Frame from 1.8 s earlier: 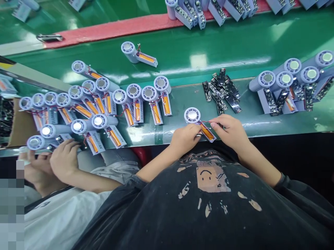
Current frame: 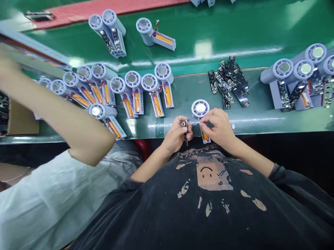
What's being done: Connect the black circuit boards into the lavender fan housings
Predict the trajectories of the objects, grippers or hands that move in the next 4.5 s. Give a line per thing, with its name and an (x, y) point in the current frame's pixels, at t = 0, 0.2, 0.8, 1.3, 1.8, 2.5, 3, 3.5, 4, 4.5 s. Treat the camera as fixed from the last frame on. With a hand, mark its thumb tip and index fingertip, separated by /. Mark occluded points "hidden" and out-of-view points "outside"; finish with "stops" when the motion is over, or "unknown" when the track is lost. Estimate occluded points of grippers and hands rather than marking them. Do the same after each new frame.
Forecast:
black circuit board: (185, 128) (187, 129) (195, 129) (195, 131) (193, 130) (190, 129) (193, 129) (194, 128) stops
left hand: (191, 127)/(186, 120) (193, 125)/(193, 121) (194, 126)/(199, 122) (196, 129)/(201, 125) (190, 128)/(198, 125) (201, 130)/(197, 130) (198, 126)/(198, 127) (197, 126)/(194, 121) (197, 126)/(196, 121) (196, 127)/(197, 121)
right hand: (200, 122)/(199, 124) (199, 122)/(199, 125) (200, 121)/(201, 128) (198, 123)/(199, 127) (211, 125)/(205, 121) (201, 128)/(197, 127) (200, 127)/(196, 128) (201, 122)/(200, 127) stops

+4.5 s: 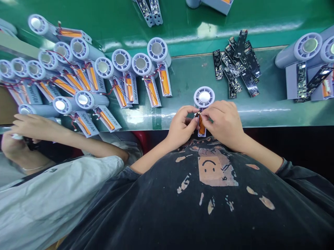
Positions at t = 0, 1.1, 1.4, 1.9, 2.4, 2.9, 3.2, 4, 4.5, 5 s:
black circuit board: (196, 118) (191, 115) (190, 122) (191, 122) (195, 119) (196, 121) (196, 121) (203, 129) (215, 127) (215, 121)
left hand: (197, 118)/(199, 112) (193, 117)/(189, 110) (195, 120)/(194, 121) (202, 121)/(198, 124) (197, 119)/(196, 112) (197, 120)/(198, 115) (199, 122)/(201, 117) (199, 121)/(211, 114) (200, 121)/(206, 118) (201, 111)/(201, 114)
right hand: (203, 112)/(203, 117) (209, 123)/(204, 121) (206, 123)/(200, 124) (202, 121)/(198, 122) (203, 114)/(200, 117) (202, 113)/(199, 118) (202, 114)/(201, 116) (202, 128)/(204, 132) (212, 123)/(208, 123) (209, 120)/(210, 125)

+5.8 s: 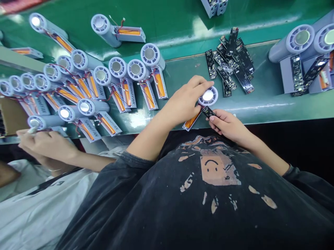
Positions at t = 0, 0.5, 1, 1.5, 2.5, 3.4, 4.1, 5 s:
lavender fan housing: (201, 106) (201, 107) (202, 107) (201, 107) (201, 110) (205, 116) stops
black circuit board: (211, 116) (215, 114) (214, 118) (212, 116) (215, 116) (218, 118) (216, 117) (218, 115)
left hand: (199, 103)/(216, 86) (195, 109)/(198, 103) (197, 114)/(200, 112) (195, 112)/(198, 111) (205, 116)/(209, 108) (209, 116)/(211, 112) stops
right hand: (208, 117)/(209, 122) (214, 117)/(210, 108) (211, 122)/(207, 114) (212, 119)/(208, 109) (213, 117)/(209, 111) (223, 124)/(221, 116) (217, 124)/(212, 117) (216, 127)/(213, 115)

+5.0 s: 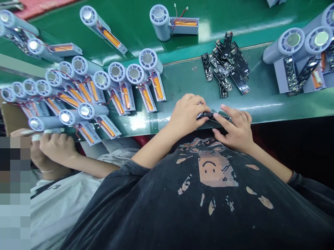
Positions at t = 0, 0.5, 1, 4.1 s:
lavender fan housing: (205, 116) (205, 115) (205, 108) outside
lavender fan housing: (171, 23) (171, 23) (171, 23) (201, 93)
left hand: (207, 116)/(209, 112) (207, 116)/(208, 112) (196, 111)/(198, 86) outside
right hand: (214, 128)/(211, 115) (213, 124)/(208, 116) (216, 120)/(210, 116) (199, 104)/(201, 87)

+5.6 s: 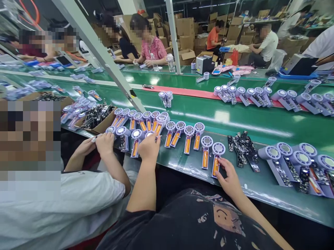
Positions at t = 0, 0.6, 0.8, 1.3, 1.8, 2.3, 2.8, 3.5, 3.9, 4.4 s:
black circuit board: hidden hidden hidden hidden hidden (251, 163) (217, 181) (199, 172) (187, 165) (190, 166)
lavender fan housing: (169, 134) (169, 134) (169, 134) (169, 134) (185, 141) (192, 143) (189, 143) stops
lavender fan housing: (177, 133) (177, 133) (177, 133) (177, 133) (196, 135) stops
lavender fan housing: (188, 138) (188, 138) (188, 138) (188, 138) (199, 143) (202, 144) stops
lavender fan housing: (198, 135) (198, 135) (198, 135) (198, 135) (210, 141) (213, 143) stops
lavender fan housing: (217, 158) (217, 153) (217, 154) (217, 153) (223, 156) (226, 158) stops
lavender fan housing: (206, 151) (206, 151) (206, 151) (206, 151) (212, 157) (213, 159) stops
lavender fan housing: (159, 126) (162, 128) (161, 128) (168, 130) (176, 136) (178, 140) stops
left hand: (157, 136)/(155, 134) (167, 141)/(168, 140) (163, 142)/(164, 142) (170, 141)/(168, 130) (178, 147)/(176, 137) (189, 159)/(187, 143) (211, 184)/(216, 176) (201, 174)/(204, 177) (190, 168)/(192, 169) (193, 170)/(187, 172)
right hand: (217, 170)/(217, 160) (214, 167)/(216, 151) (216, 168)/(217, 155) (218, 168)/(218, 158) (218, 169)/(223, 156) (247, 166)/(249, 158) (222, 182)/(218, 179) (295, 185)/(287, 177) (307, 185)/(304, 179) (302, 185)/(298, 180)

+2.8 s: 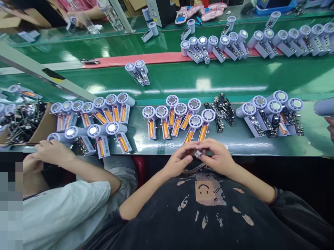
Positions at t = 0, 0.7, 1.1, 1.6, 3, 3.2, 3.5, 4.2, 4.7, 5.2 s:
black circuit board: (198, 153) (180, 149) (167, 145) (172, 145) (175, 145) stops
left hand: (192, 158)/(197, 148) (183, 151)/(186, 152) (171, 148)/(174, 148) (176, 148)/(172, 151) (178, 146)/(176, 149) stops
right hand: (203, 152)/(199, 151) (271, 133)/(264, 128) (280, 130)/(278, 125) (276, 131)/(273, 128) (261, 124)/(260, 119) (262, 123)/(259, 119) (261, 123)/(259, 119) (261, 125)/(259, 119) (261, 125)/(260, 118) (257, 116)/(254, 116)

